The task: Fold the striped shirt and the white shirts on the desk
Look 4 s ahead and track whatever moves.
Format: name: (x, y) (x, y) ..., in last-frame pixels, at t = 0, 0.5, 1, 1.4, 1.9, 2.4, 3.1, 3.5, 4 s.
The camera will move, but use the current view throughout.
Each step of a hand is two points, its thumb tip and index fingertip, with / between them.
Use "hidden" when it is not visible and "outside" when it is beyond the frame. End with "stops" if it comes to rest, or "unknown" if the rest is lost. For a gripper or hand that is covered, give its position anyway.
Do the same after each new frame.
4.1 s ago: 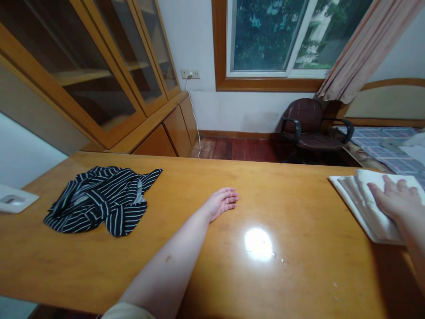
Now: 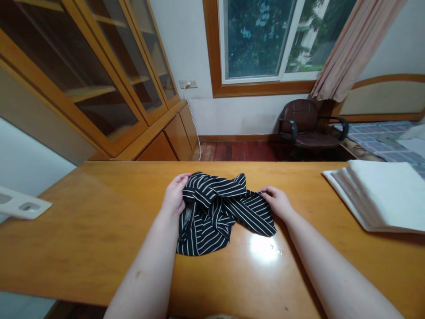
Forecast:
black shirt with white stripes: (218, 211) (217, 211) (223, 213) (227, 211) (228, 209) (232, 208) (236, 208) (238, 207) (242, 204)
left hand: (189, 177)/(190, 175) (175, 175)/(185, 175) unknown
right hand: (261, 193)/(259, 194) (272, 185)/(272, 186) (268, 189)/(266, 186) (240, 231)/(234, 212) (233, 239)/(233, 218) (253, 201)/(258, 205) (264, 190)/(262, 183) (264, 190)/(265, 186) (284, 181)/(285, 181)

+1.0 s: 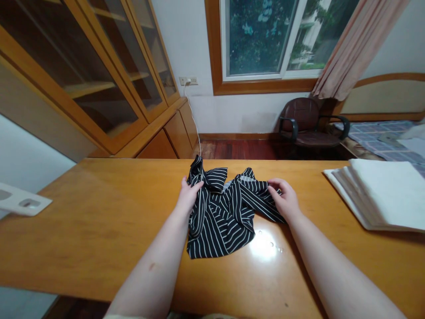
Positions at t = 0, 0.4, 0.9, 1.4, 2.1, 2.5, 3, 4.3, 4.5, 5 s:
black shirt with white stripes: (224, 211) (229, 209) (229, 207) (234, 206) (238, 205) (240, 204) (244, 202) (236, 204) stops
right hand: (269, 187)/(267, 184) (241, 229)/(235, 210) (234, 236)/(234, 215) (254, 199)/(259, 203) (265, 189)/(263, 181) (265, 188)/(266, 184) (285, 180)/(286, 180) (270, 183)/(269, 180) (264, 189)/(263, 184) (250, 211)/(243, 208)

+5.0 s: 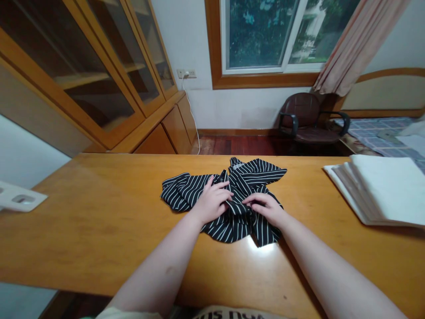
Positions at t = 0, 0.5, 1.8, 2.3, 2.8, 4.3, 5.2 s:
black shirt with white stripes: (234, 200) (230, 201) (226, 189) (230, 186) (230, 188) (235, 192) (234, 192)
left hand: (226, 203)/(232, 203) (209, 188)/(210, 184) (193, 177)/(193, 173) unknown
right hand: (249, 206)/(242, 204) (251, 200)/(242, 197) (247, 206)/(247, 196) (260, 189)/(255, 189) (292, 179)/(287, 180) (308, 179)/(301, 181) unknown

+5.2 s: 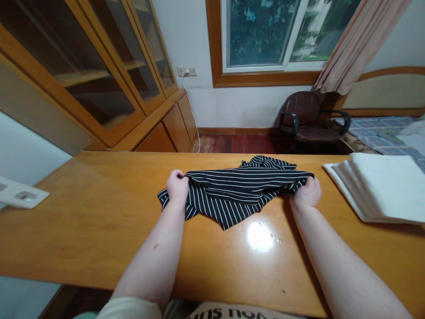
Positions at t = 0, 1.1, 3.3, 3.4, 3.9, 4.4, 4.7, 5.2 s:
black shirt with white stripes: (234, 190) (234, 189) (248, 203) (245, 204) (241, 208) (239, 209) (240, 206) (252, 195)
left hand: (185, 177)/(184, 176) (178, 170)/(179, 169) (133, 159)/(140, 155) (163, 162)/(164, 160) (185, 178)/(182, 170) (170, 223)/(171, 227) (187, 221)/(184, 219) (182, 177)/(183, 179)

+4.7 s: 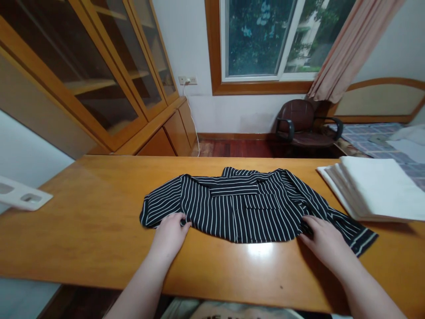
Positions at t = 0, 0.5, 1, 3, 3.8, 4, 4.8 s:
black shirt with white stripes: (239, 206) (250, 195) (248, 193) (247, 197) (244, 194) (241, 198) (239, 190)
left hand: (188, 222)/(185, 219) (184, 179)/(185, 181) (197, 186)/(195, 191) (209, 195)/(211, 181) (196, 181)/(196, 173) (208, 203)/(207, 189) (192, 180)/(192, 180)
right hand: (302, 230)/(300, 220) (303, 185)/(302, 189) (301, 183)/(302, 188) (289, 191)/(290, 179) (303, 183)/(291, 180) (282, 206)/(285, 205) (311, 181)/(302, 184)

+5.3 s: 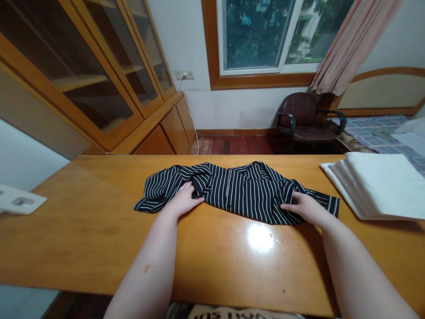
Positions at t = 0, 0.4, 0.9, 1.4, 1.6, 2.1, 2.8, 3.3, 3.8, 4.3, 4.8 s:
black shirt with white stripes: (239, 192) (238, 184) (237, 204) (239, 205) (238, 205) (239, 208) (239, 211) (238, 215) (237, 214) (238, 213) (243, 215)
left hand: (203, 198)/(203, 187) (184, 177)/(185, 175) (180, 200)/(175, 202) (221, 221)/(224, 211) (222, 212)/(221, 214) (219, 223)/(219, 225) (215, 196)/(217, 198) (216, 199)/(218, 196) (215, 205)/(213, 204) (213, 193)/(209, 185) (210, 192)/(208, 190)
right hand: (281, 205)/(283, 199) (304, 182)/(298, 181) (288, 196)/(293, 199) (268, 208)/(265, 197) (271, 203)/(268, 202) (277, 199)/(274, 203) (277, 199)/(273, 199) (267, 210)/(261, 208) (266, 205)/(264, 190) (266, 206)/(264, 190) (281, 194)/(290, 187)

